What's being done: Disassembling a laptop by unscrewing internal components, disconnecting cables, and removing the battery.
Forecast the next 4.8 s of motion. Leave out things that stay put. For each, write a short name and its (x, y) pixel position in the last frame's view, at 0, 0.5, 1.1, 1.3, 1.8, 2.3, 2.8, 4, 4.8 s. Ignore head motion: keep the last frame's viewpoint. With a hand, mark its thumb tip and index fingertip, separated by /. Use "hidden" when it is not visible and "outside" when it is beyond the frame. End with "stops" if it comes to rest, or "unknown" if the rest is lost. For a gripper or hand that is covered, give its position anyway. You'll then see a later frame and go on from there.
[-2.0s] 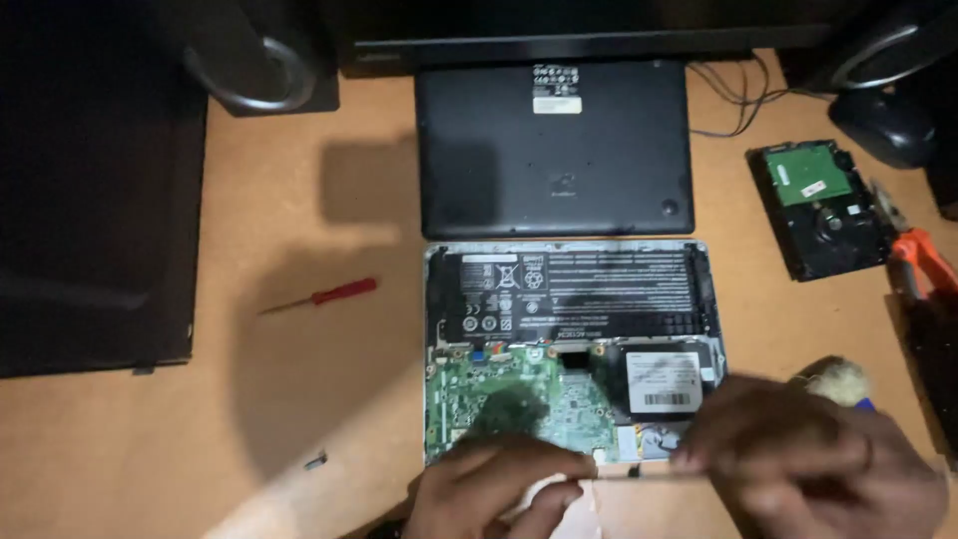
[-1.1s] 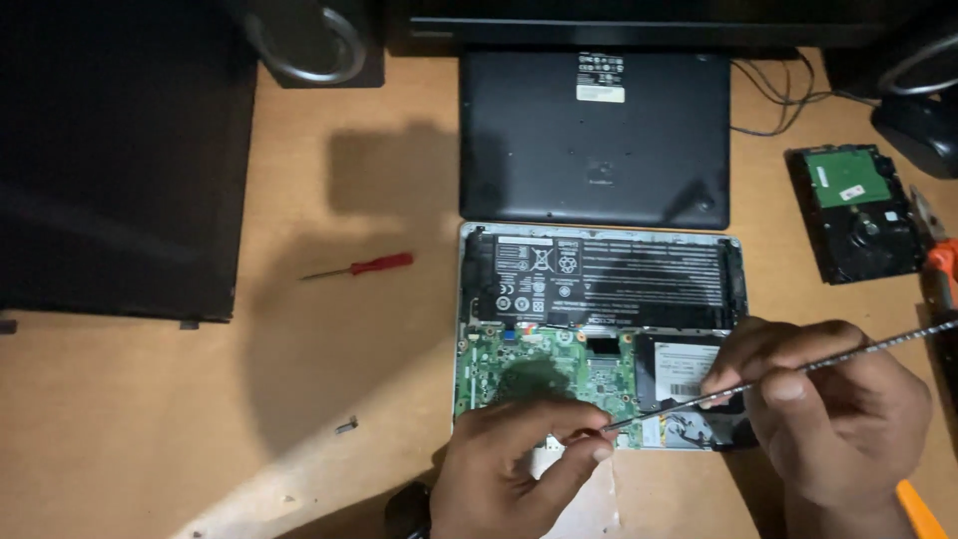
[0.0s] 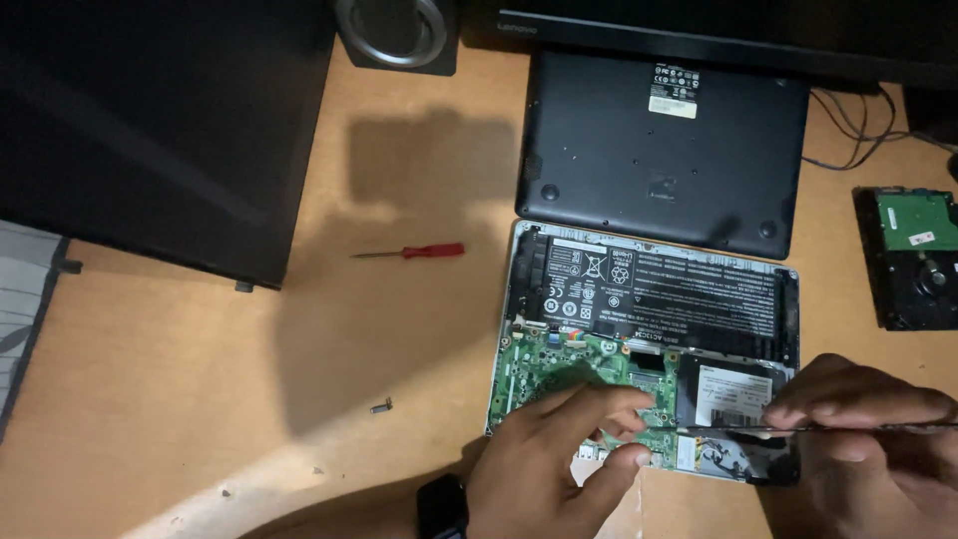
long screwdriver with translucent red handle: (861, 428) outside outside outside outside outside outside (914, 302) (905, 393)
left hand: (636, 444)/(644, 397) (646, 459)/(655, 446) (650, 467)/(660, 454) (642, 454)/(655, 457) (622, 409)/(633, 381) (569, 355)/(583, 346) (547, 328)/(556, 312) (561, 330)/(569, 318) (652, 464)/(672, 423)
right hand: (840, 426)/(824, 407) (957, 289)/(957, 293) (941, 269)/(935, 279) outside (902, 354)/(889, 344) (936, 300)/(909, 303) (896, 305)/(873, 311) (854, 321)/(834, 322) (811, 409)/(788, 382)

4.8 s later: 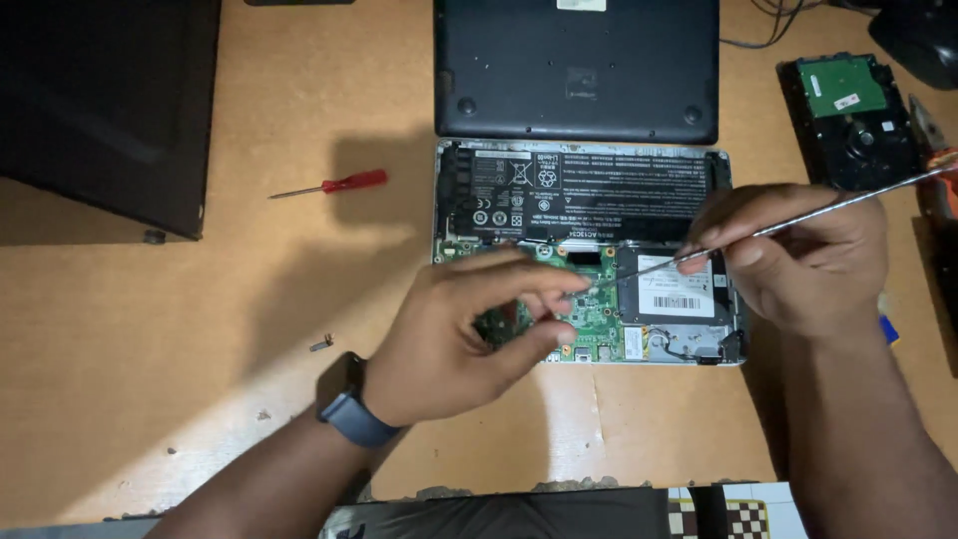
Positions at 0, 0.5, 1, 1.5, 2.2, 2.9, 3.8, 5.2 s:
long screwdriver with translucent red handle: (816, 214) (810, 223) (776, 252) (785, 253) (781, 261) (760, 267) (780, 157) (800, 161)
left hand: (574, 329)/(589, 283) (523, 273)/(527, 265) (557, 319)/(569, 298) (572, 326)/(570, 293) (584, 334)/(574, 287) (554, 302)/(564, 278) (310, 331)/(341, 307) (294, 349)/(307, 346)
right hand: (731, 254)/(711, 237) (723, 253)/(703, 239) (668, 283)/(648, 276) (667, 287)/(651, 280) (654, 293)/(636, 279) (654, 281)/(639, 273) (789, 155)/(765, 178) (770, 156)/(770, 162)

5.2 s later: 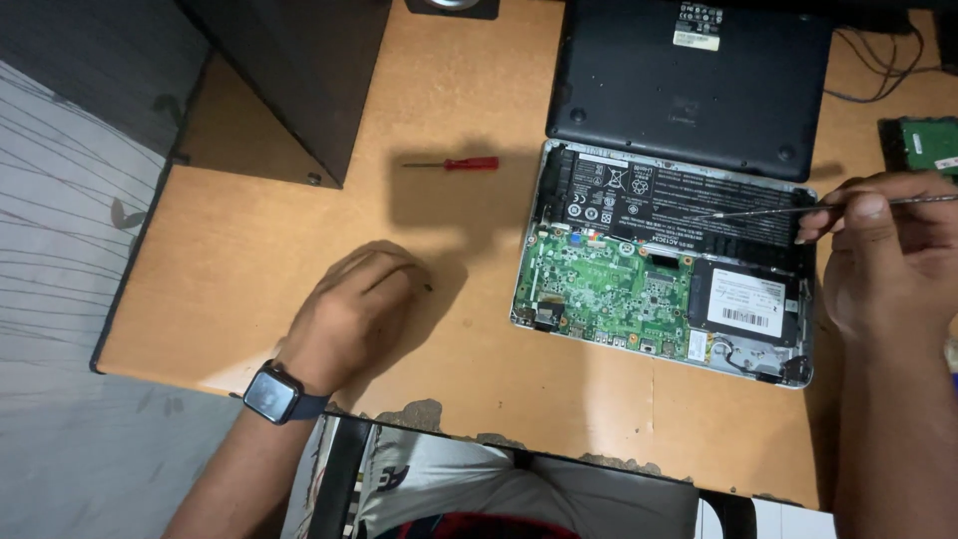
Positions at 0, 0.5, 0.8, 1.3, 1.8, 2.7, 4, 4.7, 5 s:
long screwdriver with translucent red handle: (891, 202) (871, 211) (865, 212) (780, 259) (697, 305) (642, 253) (652, 229) (642, 239) (653, 232)
left hand: (405, 288)/(418, 287) (397, 260)/(424, 261) (473, 223)/(487, 220) (491, 272)/(500, 281) (492, 259)/(475, 280) (529, 289)/(532, 302) (531, 295)/(537, 300) (537, 298)/(528, 296) (524, 292)/(529, 292)
right hand: (860, 194)/(859, 201) (830, 208)/(817, 210) (830, 212)/(819, 207) unknown

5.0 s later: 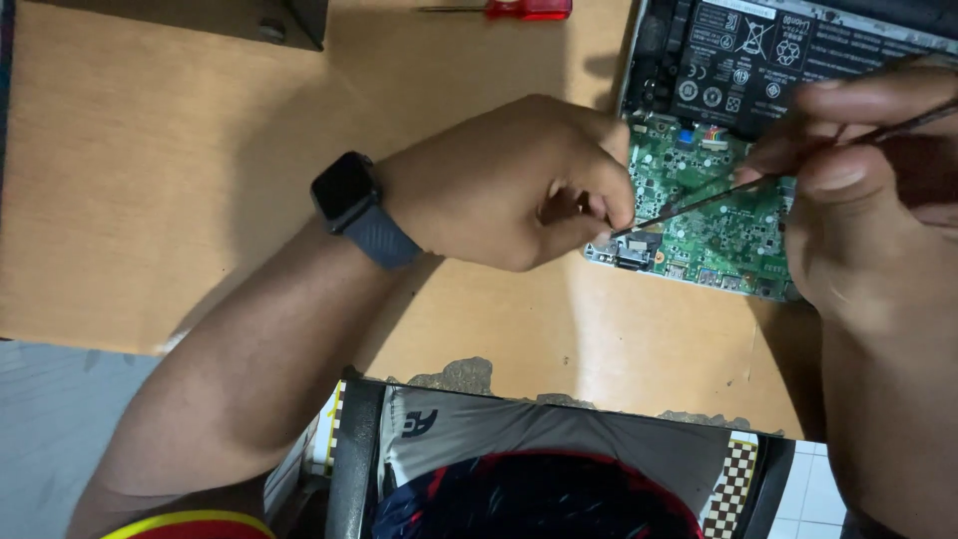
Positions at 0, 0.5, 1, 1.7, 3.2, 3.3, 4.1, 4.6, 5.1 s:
long screwdriver with translucent red handle: (853, 142) (889, 131) (878, 131) (909, 175) (952, 122) outside outside outside outside
tiny black screw: (617, 232) (534, 208) stops
left hand: (611, 229)/(619, 231) (536, 191)/(538, 198) (586, 107)/(609, 123) (659, 201)/(677, 207) (617, 139)/(627, 134) (614, 131)/(632, 122) (632, 132)/(639, 117) (632, 128)/(636, 115) (660, 100)/(702, 80)
right hand: (832, 163)/(823, 93) (891, 153)/(887, 73) (850, 157)/(846, 102) (797, 212)/(778, 178) (934, 120)/(865, 115) (934, 106)/(877, 97) (925, 73)/(851, 74) (921, 71)/(867, 79) (863, 30)/(795, 65)

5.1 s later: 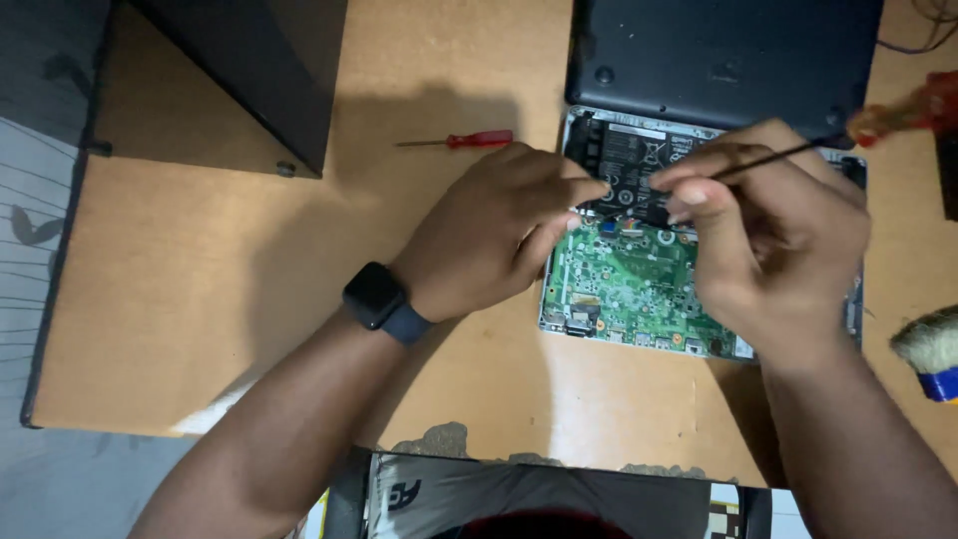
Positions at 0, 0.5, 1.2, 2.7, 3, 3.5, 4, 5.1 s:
long screwdriver with translucent red handle: (801, 148) (736, 109) (747, 113) (794, 84) (851, 79) (902, 79) (885, 96) (773, 131)
tiny black screw: hidden hidden hidden hidden (599, 225) (503, 300) (517, 297) (517, 297)
left hand: (570, 211)/(603, 193) (658, 206)/(636, 218) (667, 187)/(658, 184) (620, 170)/(637, 164) (595, 228)/(580, 235) (494, 286)/(493, 300) (619, 208)/(639, 181) (554, 186)/(580, 189)
right hand: (683, 171)/(656, 187) (668, 159)/(630, 167) (685, 159)/(697, 129) (711, 121)/(720, 99) (761, 107)/(781, 96) (834, 94)/(830, 58) (780, 128)/(779, 115) (773, 128)/(752, 125)

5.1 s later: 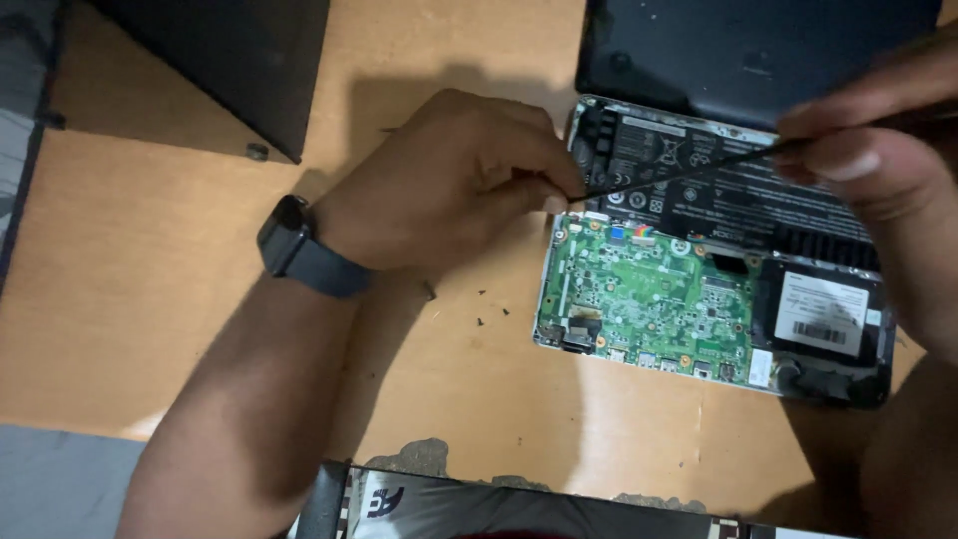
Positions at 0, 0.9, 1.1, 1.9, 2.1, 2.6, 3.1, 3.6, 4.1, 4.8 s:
long screwdriver with translucent red handle: (823, 138) (893, 184) (934, 218) outside outside outside outside outside outside outside
left hand: (557, 189)/(587, 193) (626, 257)/(630, 266) (648, 270)/(657, 281) (640, 230)/(663, 232) (614, 226)/(649, 219) (670, 275)/(679, 248) (666, 286)/(676, 244) (663, 283)/(676, 242) (659, 280)/(682, 240) (820, 281)/(825, 253)
right hand: (822, 135)/(794, 129) (831, 192)/(823, 176) (849, 222)/(807, 212) outside outside outside outside (954, 252)/outside outside/(940, 274) outside/(916, 234)

